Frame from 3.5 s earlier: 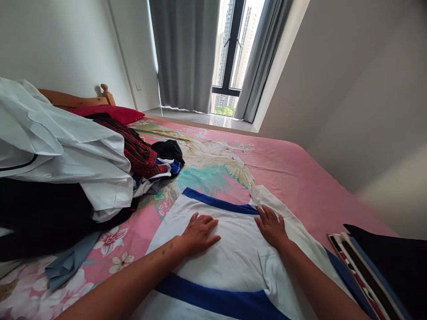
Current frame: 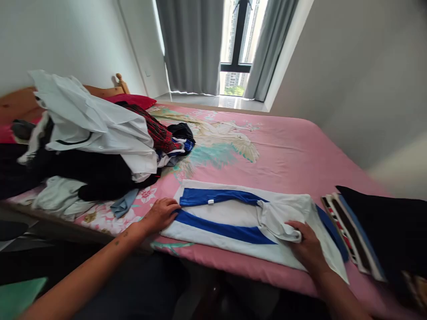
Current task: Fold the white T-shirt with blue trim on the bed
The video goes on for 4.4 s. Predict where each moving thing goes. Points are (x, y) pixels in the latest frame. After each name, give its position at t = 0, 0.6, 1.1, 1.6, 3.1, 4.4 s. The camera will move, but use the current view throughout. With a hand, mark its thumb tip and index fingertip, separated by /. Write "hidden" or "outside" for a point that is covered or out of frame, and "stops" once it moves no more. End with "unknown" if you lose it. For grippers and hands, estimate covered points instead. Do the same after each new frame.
right hand: (287, 236)/(288, 224) (308, 255)/(298, 233) (305, 253)/(303, 240) (310, 246)/(314, 236) (310, 228)/(309, 229) (264, 224)/(257, 222)

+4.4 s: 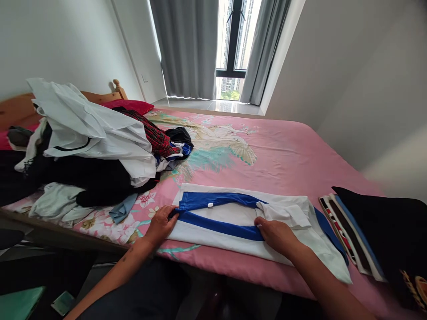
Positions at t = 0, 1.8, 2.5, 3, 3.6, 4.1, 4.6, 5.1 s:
white T-shirt with blue trim: (244, 219) (239, 217) (234, 216) (236, 217) (255, 217) (260, 223) (260, 225) (258, 219)
left hand: (178, 214)/(179, 207) (205, 199)/(203, 193) (189, 208)/(194, 202) (195, 201)/(197, 191) (245, 208)/(248, 209) (275, 208)/(277, 209) (272, 218)/(281, 218) (264, 229)/(264, 227)
right hand: (263, 225)/(256, 223) (242, 205)/(238, 200) (237, 210)/(232, 200) (238, 207)/(234, 198) (303, 248)/(292, 241) (287, 255)/(275, 240) (271, 231)/(271, 214) (312, 253)/(314, 235)

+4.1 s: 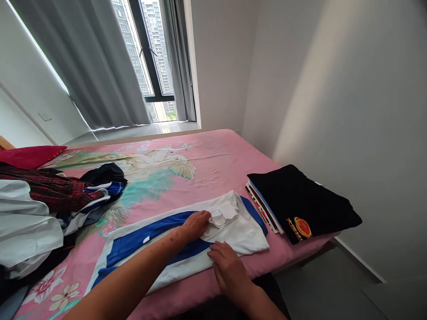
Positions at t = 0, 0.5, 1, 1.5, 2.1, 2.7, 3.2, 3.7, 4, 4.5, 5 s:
white T-shirt with blue trim: (195, 244) (193, 247) (192, 241) (189, 240) (190, 239) (184, 244) (184, 240) (179, 238) stops
left hand: (208, 221)/(211, 220) (201, 234)/(208, 230) (199, 248)/(200, 246) (199, 240)/(197, 241) (214, 242)/(209, 242) (231, 255)/(238, 237) (226, 229)/(231, 223) (203, 206)/(209, 203) (200, 211)/(207, 206) (198, 215)/(203, 208) (198, 215)/(202, 208)
right hand: (218, 264)/(206, 255) (206, 246)/(204, 228) (238, 249)/(235, 231) (239, 252)/(237, 250) (244, 255)/(241, 254) (249, 252)/(245, 251) (235, 240)/(232, 242) (216, 212)/(214, 206) (230, 202)/(228, 200) (236, 192)/(235, 192) (237, 193)/(233, 187)

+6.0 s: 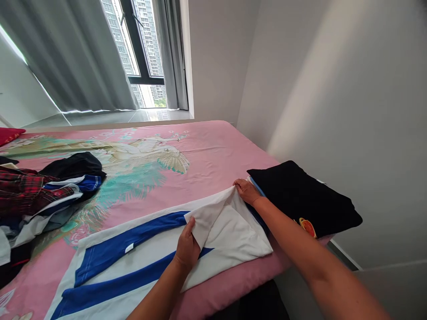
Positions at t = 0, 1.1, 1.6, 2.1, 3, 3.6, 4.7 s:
white T-shirt with blue trim: (169, 244) (169, 244) (169, 244) (169, 245) (170, 244) (187, 250) (165, 262)
left hand: (193, 222)/(197, 213) (189, 227)/(188, 214) (189, 230)/(189, 215) (203, 219)/(203, 213) (212, 232)/(212, 216) (158, 274)/(166, 242) outside/(51, 294)
right hand: (237, 186)/(233, 186) (237, 186)/(233, 187) (236, 186)/(234, 186) (218, 250)/(208, 241) (216, 205)/(215, 195) (214, 220)/(219, 204) (83, 291)/(91, 269)

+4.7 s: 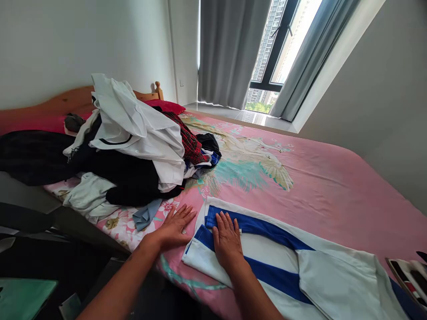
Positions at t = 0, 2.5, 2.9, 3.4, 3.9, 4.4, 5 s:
white T-shirt with blue trim: (280, 262) (346, 286) (375, 304) (347, 291) (352, 298) (353, 295) (353, 268)
left hand: (192, 237)/(197, 212) outside/(386, 285) outside/(400, 297) outside/(381, 291) (310, 305)/(297, 275) (299, 305)/(295, 299) (314, 246)/(294, 237)

